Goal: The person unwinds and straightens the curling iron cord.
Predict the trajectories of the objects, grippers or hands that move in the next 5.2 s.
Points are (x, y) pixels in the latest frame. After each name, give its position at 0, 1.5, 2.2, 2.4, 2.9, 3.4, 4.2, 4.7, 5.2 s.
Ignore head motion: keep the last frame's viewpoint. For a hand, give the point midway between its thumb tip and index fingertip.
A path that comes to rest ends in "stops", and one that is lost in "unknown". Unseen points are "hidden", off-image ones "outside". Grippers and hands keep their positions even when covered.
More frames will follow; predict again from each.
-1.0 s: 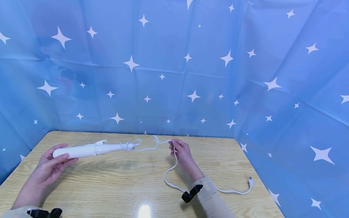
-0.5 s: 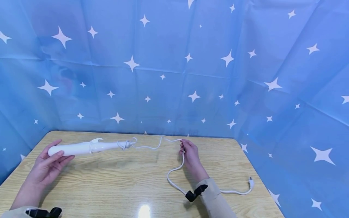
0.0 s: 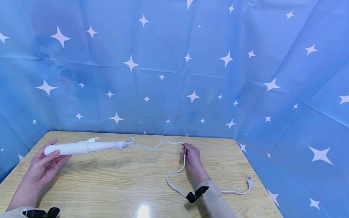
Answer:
white curling iron with cord: (84, 147) (86, 153) (88, 154) (88, 155) (85, 155) (86, 154) (79, 150) (80, 151) (81, 153)
left hand: (61, 146) (65, 149) (67, 150) (66, 150) (63, 152) (62, 151) (54, 149) (56, 149) (57, 149)
right hand: (188, 144) (155, 144) (146, 160) (148, 160) (157, 151) (165, 147) (175, 144) (171, 146) (158, 149)

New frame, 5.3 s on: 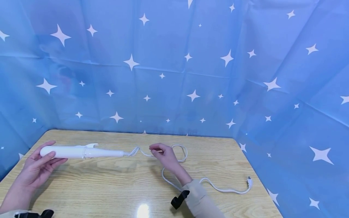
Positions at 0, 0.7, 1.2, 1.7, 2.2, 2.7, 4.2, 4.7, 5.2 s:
white curling iron with cord: (82, 152) (83, 153) (68, 153) (68, 156) (69, 156) (71, 157) stops
left hand: (57, 148) (59, 148) (41, 150) (42, 152) (46, 148) (48, 151) (95, 157) stops
right hand: (155, 149) (150, 157) (166, 153) (167, 157) (167, 161) (172, 159) (172, 175) (174, 172) (169, 169)

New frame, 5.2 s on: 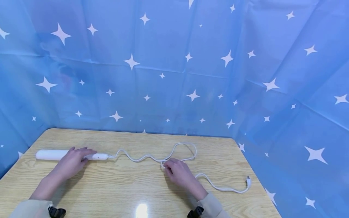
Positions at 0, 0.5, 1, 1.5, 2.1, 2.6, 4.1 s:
right hand: (169, 168) (171, 164) (177, 157) (185, 148) (199, 136) (216, 126) (237, 155)

